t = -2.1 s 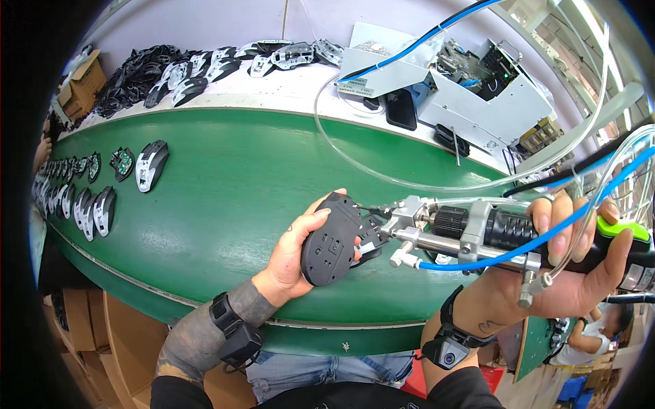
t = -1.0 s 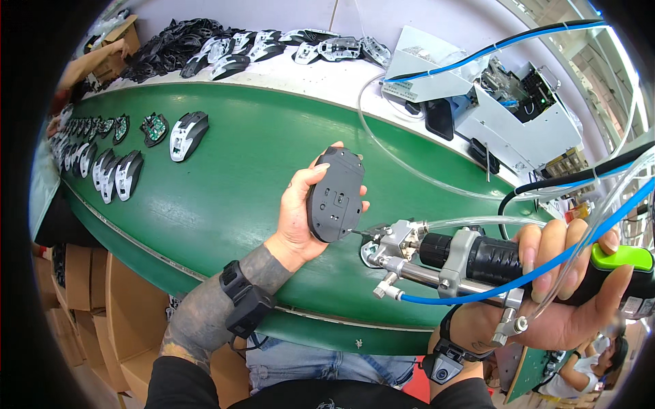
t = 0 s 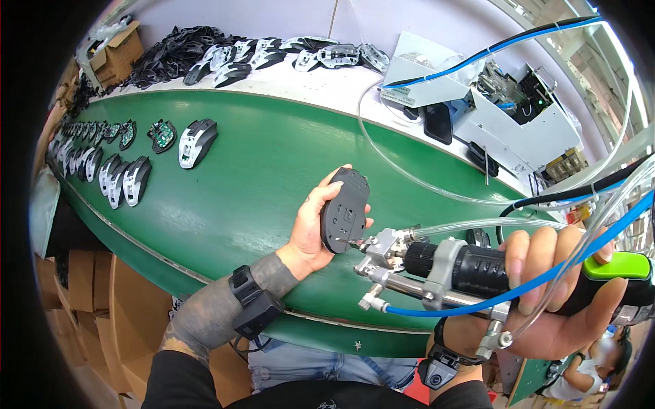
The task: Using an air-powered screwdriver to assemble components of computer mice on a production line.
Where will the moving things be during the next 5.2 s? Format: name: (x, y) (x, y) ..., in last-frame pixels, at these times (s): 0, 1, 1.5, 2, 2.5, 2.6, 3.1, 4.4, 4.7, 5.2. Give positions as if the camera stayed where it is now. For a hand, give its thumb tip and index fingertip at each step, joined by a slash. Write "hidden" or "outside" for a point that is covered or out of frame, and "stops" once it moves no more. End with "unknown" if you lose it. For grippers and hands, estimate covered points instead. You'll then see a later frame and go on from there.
air-powered screwdriver: (486, 270) (535, 263) (543, 251) (533, 245) (541, 251) (536, 248) (528, 240) (518, 268) (506, 271) (510, 279)
black and silver mouse: (345, 210) (431, 230) stops
black and silver mouse: (198, 143) (205, 137) (378, 218) (381, 237) (356, 211) (360, 218) (365, 226) (335, 193) (333, 199) (349, 214)
left hand: (334, 184)/(350, 168) (220, 144)/(201, 123) (351, 186)/(373, 173) (368, 211)/(386, 193) (341, 185)/(356, 168) (345, 190)/(363, 172) (354, 203)/(374, 180) (316, 168)/(337, 146) (317, 170)/(334, 160) (338, 185)/(353, 173)
right hand: (622, 294)/(609, 246) (631, 273)/(617, 236) (632, 277)/(624, 240) (631, 274)/(625, 236) (636, 282)/(634, 243) (634, 275)/(630, 236) (629, 264)/(622, 230) (642, 288)/(630, 243) (643, 287)/(629, 238) unknown

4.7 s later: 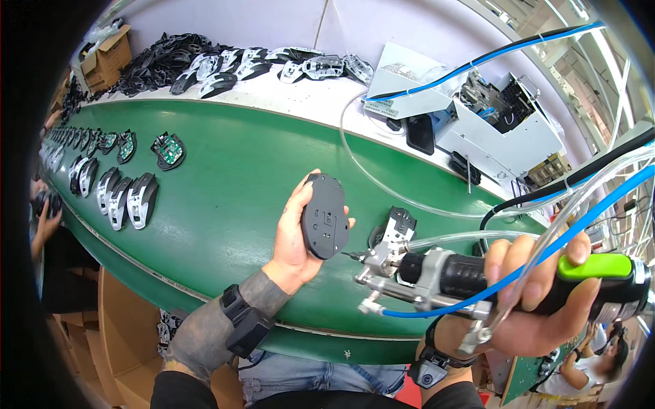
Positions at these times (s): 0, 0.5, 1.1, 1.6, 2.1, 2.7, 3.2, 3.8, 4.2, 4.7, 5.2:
air-powered screwdriver: (471, 277) (475, 284) (456, 281) (535, 280) (536, 283) (525, 265) (525, 279) (500, 277) (487, 268) (498, 276) (496, 284)
black and silver mouse: (324, 216) (337, 227) (330, 207) (335, 235) stops
black and silver mouse: (142, 199) (142, 199) (142, 199) (142, 199) (172, 149) (195, 164) (188, 161) stops
black and silver mouse: (122, 202) (122, 202) (122, 202) (122, 202) (122, 202) (122, 202) (122, 202) (126, 183) (139, 141) (141, 151) (139, 154)
left hand: (308, 186)/(323, 175) (327, 199)/(341, 187) (350, 219)/(348, 190) (221, 195)/(209, 167) (185, 140)/(163, 131) (215, 157)/(205, 136) (156, 185)/(140, 165) (145, 183)/(135, 166) (148, 136)/(137, 126) (154, 142)/(143, 133) (157, 128)/(140, 124)
right hand: (603, 292)/(586, 251) (608, 304)/(592, 257) (593, 266)/(561, 235) (594, 251)/(577, 235) (587, 259)/(566, 231) (576, 246)/(557, 216) (574, 248)/(555, 227) (570, 247)/(549, 227) (569, 256)/(546, 229) (565, 256)/(545, 230) (570, 262)/(552, 237)

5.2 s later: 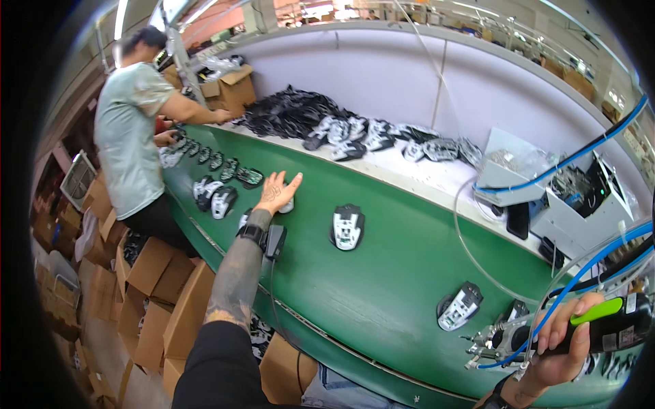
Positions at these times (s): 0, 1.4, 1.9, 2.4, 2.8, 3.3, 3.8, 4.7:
air-powered screwdriver: (548, 335) (541, 332) (566, 337) (575, 346) (591, 346) (558, 323) (551, 328) (555, 329)
black and silver mouse: (347, 227) (347, 227) (347, 227) (368, 240) (435, 290) (452, 314) (443, 316) (441, 305)
black and silver mouse: (246, 219) (254, 197) (273, 199) stops
left hand: (303, 182)/(283, 172) (268, 183)/(258, 180) (348, 209)/(337, 190) (380, 228)/(369, 206) (430, 267)/(431, 248) (447, 288)/(466, 285) (451, 296)/(470, 292) (443, 283)/(461, 278)
right hand: (589, 323)/(584, 309) (582, 326)/(575, 303) (584, 324)/(583, 304) (608, 319)/(596, 302) (619, 323)/(611, 305) (631, 339)/(625, 313) (625, 347)/(618, 320) (626, 345)/(625, 316)

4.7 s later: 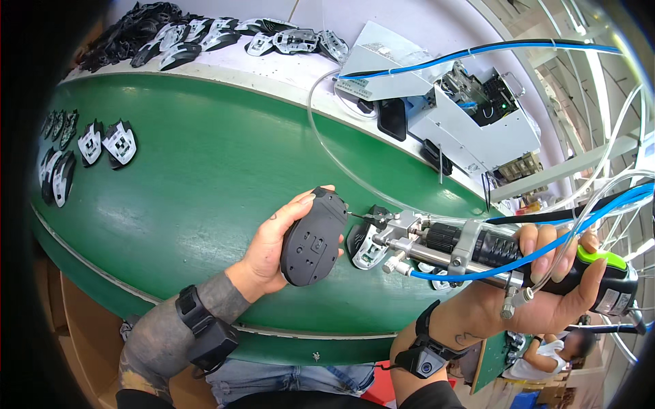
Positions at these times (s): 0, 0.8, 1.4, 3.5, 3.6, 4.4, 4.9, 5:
air-powered screwdriver: (493, 248) (473, 290) (464, 290) (563, 284) (562, 284) (520, 259) stops
black and silver mouse: (313, 237) (295, 216) (290, 216) (380, 263) stops
black and silver mouse: (120, 143) (120, 143) (120, 143) (180, 151) (203, 155) (311, 249) (312, 249) (316, 250)
left hand: (307, 199)/(332, 189) (287, 178)/(305, 169) (279, 178)/(297, 165) (207, 158)/(187, 126) (226, 169)/(210, 131) (305, 214)/(331, 190) (307, 215)/(333, 188) (311, 216)/(336, 189)
right hand: (599, 272)/(598, 239) (611, 308)/(601, 263) (611, 305)/(599, 263) (619, 278)/(611, 256) (619, 278)/(612, 256) (614, 275)/(614, 242) (619, 279)/(617, 253) (620, 279)/(616, 254)

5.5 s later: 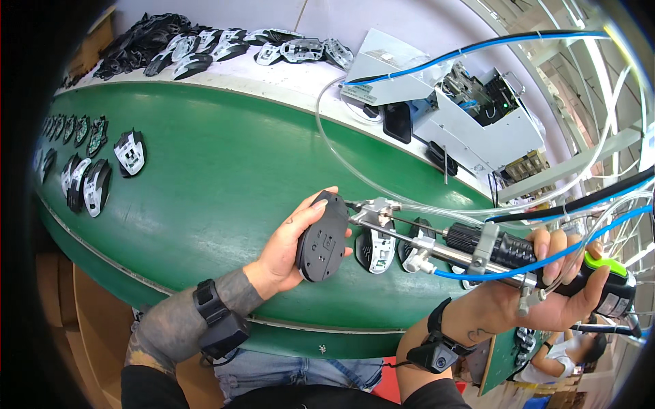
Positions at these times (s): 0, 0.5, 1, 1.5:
air-powered screwdriver: (509, 253) (495, 247) (501, 254) (525, 277)
black and silver mouse: (323, 236) (332, 248) (305, 215) (299, 202)
left hand: (321, 203)/(337, 190) (334, 216)/(352, 200) (305, 191)/(316, 171) (301, 189)/(301, 164)
right hand: (602, 277)/(601, 247) (599, 267)/(596, 239) (609, 278)/(602, 241) (625, 292)/(616, 257)

